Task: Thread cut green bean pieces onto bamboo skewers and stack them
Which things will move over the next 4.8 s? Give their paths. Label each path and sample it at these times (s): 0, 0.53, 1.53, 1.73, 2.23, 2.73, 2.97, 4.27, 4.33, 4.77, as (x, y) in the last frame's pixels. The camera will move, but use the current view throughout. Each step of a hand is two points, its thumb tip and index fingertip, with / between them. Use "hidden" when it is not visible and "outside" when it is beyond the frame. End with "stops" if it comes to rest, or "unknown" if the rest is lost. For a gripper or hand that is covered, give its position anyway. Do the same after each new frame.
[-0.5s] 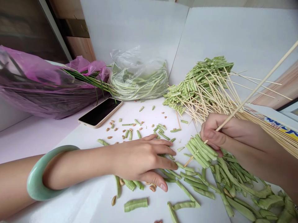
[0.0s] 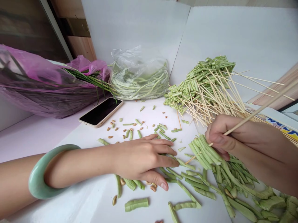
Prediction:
bamboo skewer with green bean pieces: (228, 133) (228, 128) (239, 119) (248, 122) (235, 124) (241, 139) (243, 141) (253, 107) (249, 108) (221, 122)
left hand: (171, 195)/(180, 166) (170, 194)/(180, 167) (172, 196)/(183, 164) (171, 203)/(183, 172) (168, 201)/(180, 172) (168, 201)/(179, 173) (167, 201)/(179, 173) (172, 157)/(170, 141) (170, 148)/(167, 137) (162, 124)/(156, 126)
right hand: (208, 131)/(223, 151) (209, 128)/(220, 147) (217, 121)/(224, 138) (229, 123)/(239, 143) (213, 134)/(227, 153) (213, 144)/(236, 166) (213, 145)/(238, 170) (237, 102)/(237, 114) (235, 103)/(235, 114) (210, 121)/(214, 124)

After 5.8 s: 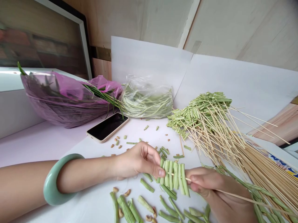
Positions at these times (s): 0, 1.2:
bamboo skewer with green bean pieces: (207, 187) (208, 145)
left hand: (169, 171)/(162, 167) (163, 142)/(154, 143)
right hand: (196, 179)/(197, 185) (231, 142)/(225, 141)

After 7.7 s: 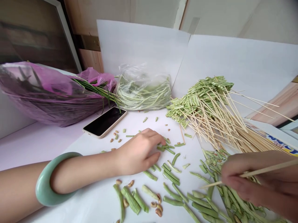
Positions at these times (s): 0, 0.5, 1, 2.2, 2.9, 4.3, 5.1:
bamboo skewer with a few green bean pieces: hidden (225, 156) (231, 165) (233, 216) (233, 216) (230, 143) (228, 140)
pale cut green bean piece: (150, 192) (150, 192) (156, 205) hidden hidden hidden hidden
left hand: (158, 153)/(167, 147) (135, 206)/(123, 194) (142, 201)/(139, 206) (166, 212)/(158, 209) (168, 214)/(160, 207) (161, 181)/(172, 187) (164, 185)/(171, 190)

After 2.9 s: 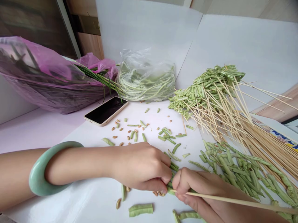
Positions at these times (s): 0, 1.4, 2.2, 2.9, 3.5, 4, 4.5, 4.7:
bamboo skewer with a few green bean pieces: (230, 201) (236, 133) (234, 130) (237, 145) (240, 121) (233, 125) (238, 118) (234, 122)
left hand: (166, 196)/(159, 190) (161, 168)/(172, 173) (164, 171)/(170, 176) (160, 161)/(171, 166) (161, 163)/(170, 170) (163, 165)/(170, 173) (163, 166)/(169, 169) (163, 166)/(168, 169)
right hand: (185, 190)/(187, 205) (192, 159)/(202, 179) (191, 161)/(198, 180) (194, 168)/(210, 194) (195, 146)/(201, 161) (187, 149)/(191, 165) (199, 153)/(209, 171) (202, 164)/(218, 182)

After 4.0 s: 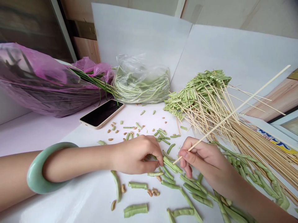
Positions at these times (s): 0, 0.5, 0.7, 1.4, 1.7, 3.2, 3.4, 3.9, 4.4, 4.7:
bamboo skewer with a few green bean pieces: (219, 125) (223, 118) (220, 121) (232, 144) (235, 149) (255, 127) (246, 128) (249, 126) (255, 131) (258, 133)
right hand: (179, 148)/(183, 163) (190, 151)/(199, 168) (193, 162)/(208, 178) (195, 168)/(212, 185) (195, 172)/(212, 185) (202, 176)/(219, 187) (199, 178)/(217, 188) (202, 181)/(219, 193) (203, 181)/(225, 196) (200, 174)/(219, 189)

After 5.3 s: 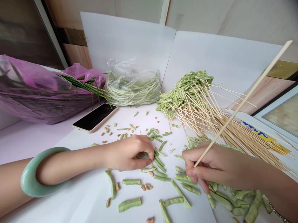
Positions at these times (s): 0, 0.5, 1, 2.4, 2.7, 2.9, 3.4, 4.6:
bamboo skewer with a few green bean pieces: (227, 123) (231, 127) (210, 148) (200, 142) (198, 143) (197, 145) (199, 147) (201, 156)
left hand: (149, 162)/(153, 167) (154, 164)/(155, 165) (161, 148)/(158, 152) (154, 132)/(152, 131) (154, 137)/(151, 136) (155, 140)/(151, 139) (156, 145)/(152, 144) (155, 148)/(154, 148)
right hand: (186, 168)/(204, 181) (184, 155)/(193, 166) (175, 145)/(175, 147) (184, 137)/(187, 144) (184, 138)/(189, 147) (184, 140)/(189, 149) (183, 144)/(186, 153) (182, 152)/(180, 158)

